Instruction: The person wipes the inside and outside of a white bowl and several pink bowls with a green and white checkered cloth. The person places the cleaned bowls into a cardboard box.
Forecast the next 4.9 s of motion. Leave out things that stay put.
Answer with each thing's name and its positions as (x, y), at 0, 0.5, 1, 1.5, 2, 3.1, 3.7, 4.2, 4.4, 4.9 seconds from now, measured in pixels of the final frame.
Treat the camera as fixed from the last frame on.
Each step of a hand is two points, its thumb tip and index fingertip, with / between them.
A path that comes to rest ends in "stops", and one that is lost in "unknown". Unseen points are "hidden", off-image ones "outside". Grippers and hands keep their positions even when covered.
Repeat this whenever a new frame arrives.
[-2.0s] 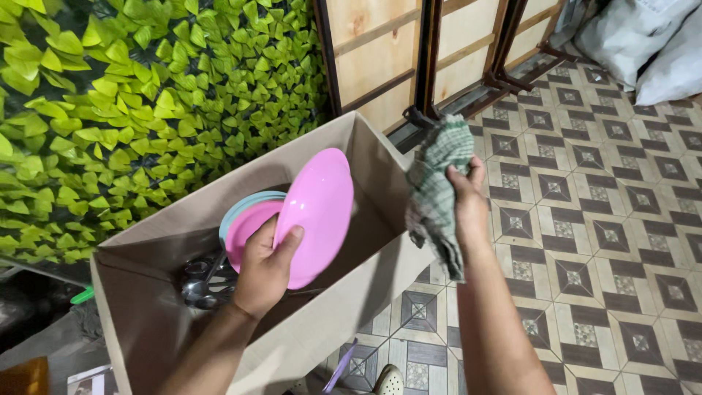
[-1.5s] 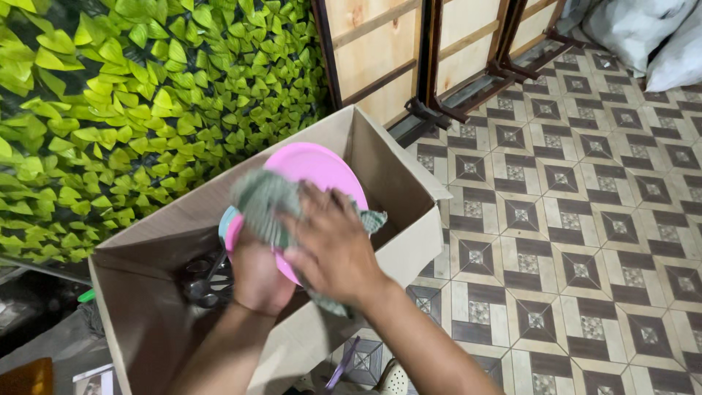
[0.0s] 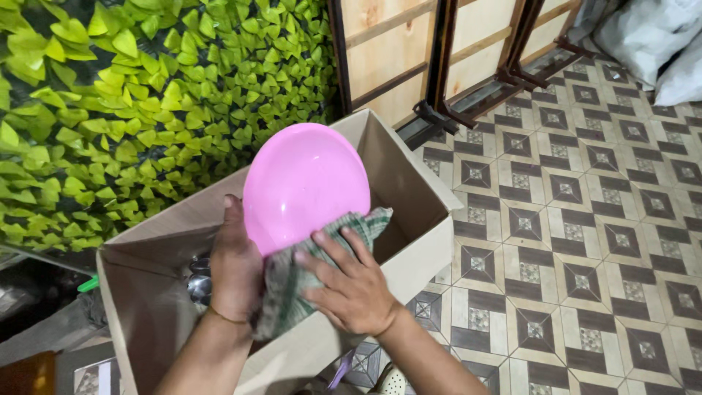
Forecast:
green checkered cloth: (302, 274) (303, 165) (317, 278) (372, 145) (335, 247) (355, 171) (316, 217) (263, 275) (321, 261) (374, 185)
pink plastic bowl: (306, 197) (308, 235) (296, 202) (320, 228) (288, 201) (317, 246) (282, 243) (264, 228) (284, 236) (340, 254)
left hand: (226, 201)/(271, 201) (223, 215)/(264, 226) (202, 222)/(264, 198) (231, 220)/(281, 208) (227, 235)/(260, 205) (249, 227)/(269, 209) (191, 233)/(240, 220) (165, 228)/(208, 214) (194, 235)/(204, 211) (324, 282)/(313, 274)
right hand: (308, 295)/(306, 289) (325, 184)/(315, 152) (310, 291)/(340, 257) (375, 155)/(363, 130) (314, 271)/(349, 232) (366, 192)/(369, 156) (320, 252)/(291, 236) (269, 337)/(248, 295) (326, 296)/(310, 291) (392, 218)/(381, 194)

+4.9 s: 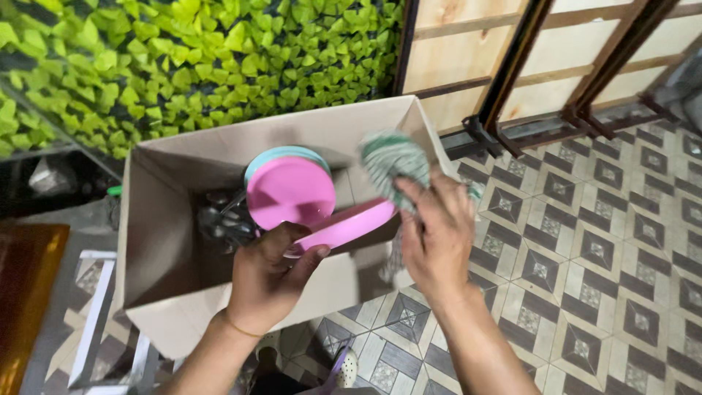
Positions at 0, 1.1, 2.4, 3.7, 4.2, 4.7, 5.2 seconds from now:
green checkered cloth: (397, 170) outside outside (405, 188) (392, 192) (392, 191) (419, 199)
pink plastic bowl: (342, 227) outside outside hidden hidden hidden hidden
pink plastic bowl: (291, 193) (291, 193) (291, 193) (291, 193) (311, 207) (302, 210) (331, 185)
left hand: (319, 249)/(311, 238) outside outside (346, 239)/(343, 226) (317, 209)/(299, 184) (268, 198)/(260, 193) (298, 181)/(299, 162)
right hand: (404, 209)/(402, 182) outside outside (405, 206)/(417, 186) (398, 220)/(413, 205) (397, 219)/(416, 201) (415, 210)/(420, 198)

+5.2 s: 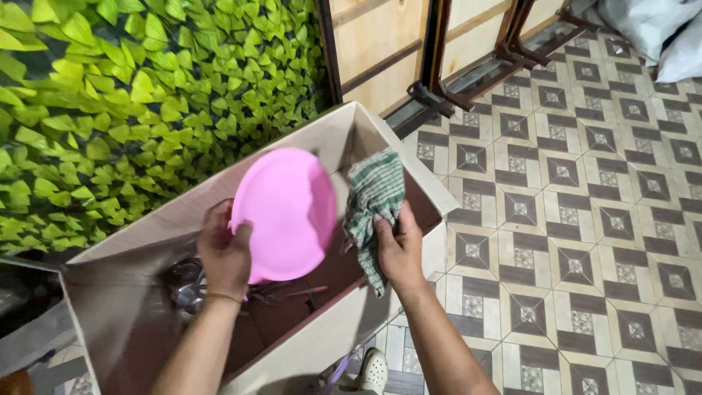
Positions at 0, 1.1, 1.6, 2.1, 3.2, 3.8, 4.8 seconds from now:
green checkered cloth: (375, 203) (456, 249) (412, 278) (331, 275) (398, 269) (413, 236) (504, 239)
pink plastic bowl: (283, 215) (416, 268) (390, 259) (340, 232) (417, 227) (387, 295) (418, 277)
left hand: (247, 223)/(241, 205) (365, 266)/(379, 242) (308, 258)/(343, 236) (238, 230)/(288, 210) (336, 243)/(367, 229) (369, 268)/(353, 279) (388, 270)/(392, 248)
right hand: (374, 215)/(375, 202) (439, 273)/(437, 251) (404, 328)/(398, 287) (334, 336)/(328, 298) (389, 333)/(384, 294) (427, 267)/(424, 254) (490, 241)/(512, 238)

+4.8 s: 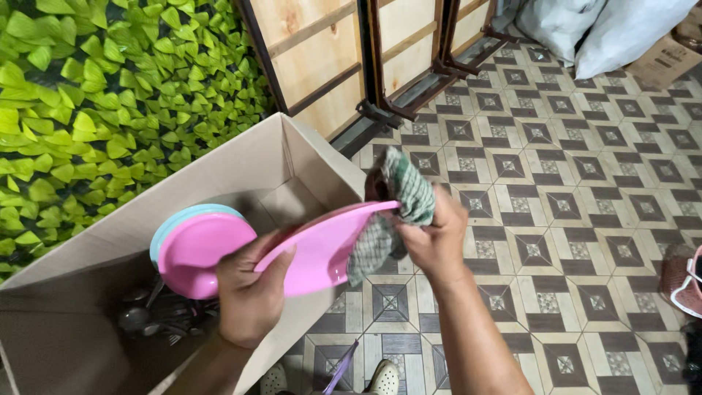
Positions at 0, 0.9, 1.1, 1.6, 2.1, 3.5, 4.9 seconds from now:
green checkered cloth: (395, 203) (342, 225) (383, 205) (342, 219) (356, 228) (348, 203) (350, 200)
pink plastic bowl: (324, 248) (353, 269) (341, 249) (355, 268) (356, 276) (358, 201) (339, 268)
left hand: (293, 245)/(297, 226) (351, 269)/(349, 237) (325, 244)/(325, 223) (350, 255)/(352, 236) (352, 273)/(338, 257) (281, 215)/(311, 234) (306, 227)/(327, 212)
right hand: (384, 208)/(401, 201) (383, 240)/(370, 230) (393, 212)/(409, 194) (374, 238)/(370, 231) (391, 246)/(386, 232) (312, 265)/(326, 213) (341, 251)/(351, 203)

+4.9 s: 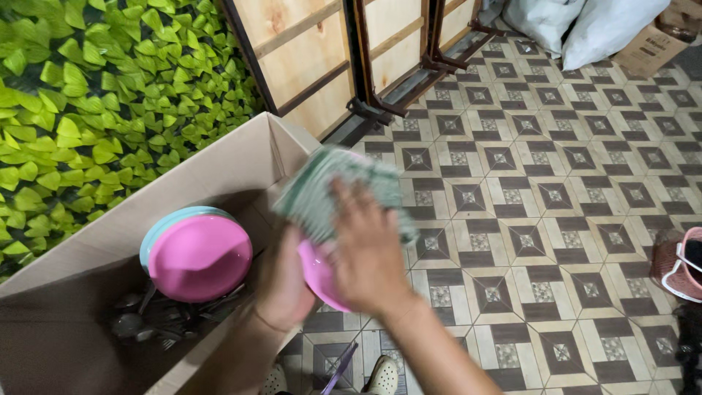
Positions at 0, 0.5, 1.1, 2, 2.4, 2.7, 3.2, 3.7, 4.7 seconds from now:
green checkered cloth: (335, 192) (390, 179) (368, 162) (389, 207) (339, 195) (388, 215) (414, 210) (432, 210) (321, 216)
pink plastic bowl: (327, 261) (326, 222) (315, 215) (333, 246) (320, 242) (330, 250) (344, 243) (361, 225) (330, 178)
left hand: (292, 220)/(314, 205) (265, 223)/(299, 210) (257, 226)/(293, 208) (283, 239)/(297, 258) (289, 220)/(278, 251) (295, 232)/(296, 253) (304, 228)/(310, 251) (311, 222)/(330, 220) (227, 188)/(301, 190)
right hand: (326, 243)/(336, 195) (381, 191)/(374, 175) (361, 180)/(357, 152) (377, 185)/(369, 182) (348, 203)/(366, 186) (380, 207)/(381, 207) (410, 194)/(401, 196) (446, 188)/(426, 194) (292, 272)/(284, 240)

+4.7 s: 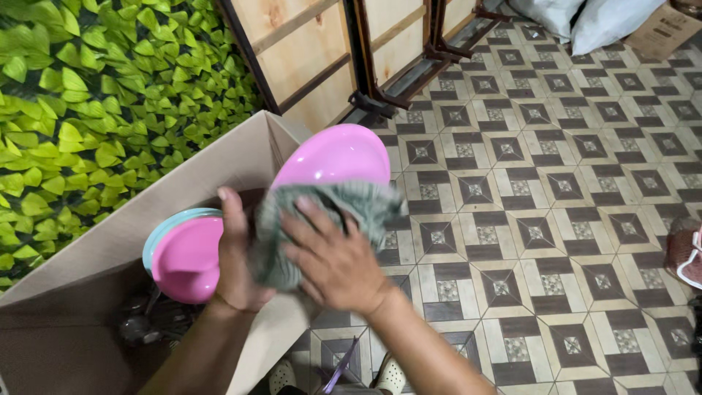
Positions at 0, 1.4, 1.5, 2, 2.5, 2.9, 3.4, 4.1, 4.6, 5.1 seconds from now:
green checkered cloth: (324, 219) (395, 217) (366, 244) (390, 181) (387, 209) (399, 236) (429, 251) (419, 193) (389, 234) (385, 267)
pink plastic bowl: (331, 181) (331, 191) (321, 187) (333, 219) (348, 241) (351, 245) (357, 224) (370, 232) (371, 241) (361, 228)
left hand: (227, 194)/(302, 193) (251, 211)/(296, 193) (241, 210)/(286, 189) (277, 212)/(277, 257) (316, 201)/(309, 239) (324, 219)/(331, 224) (284, 173)/(295, 188) (340, 234)/(343, 212) (314, 235)/(340, 222) (286, 221)/(318, 204)
right hand: (295, 276)/(287, 244) (403, 199)/(412, 178) (365, 239)/(365, 213) (378, 168)/(376, 138) (380, 206)/(380, 180) (392, 219)/(394, 196) (442, 242)/(440, 224) (463, 182)/(474, 173) (399, 240)/(407, 216) (391, 272)/(388, 247)

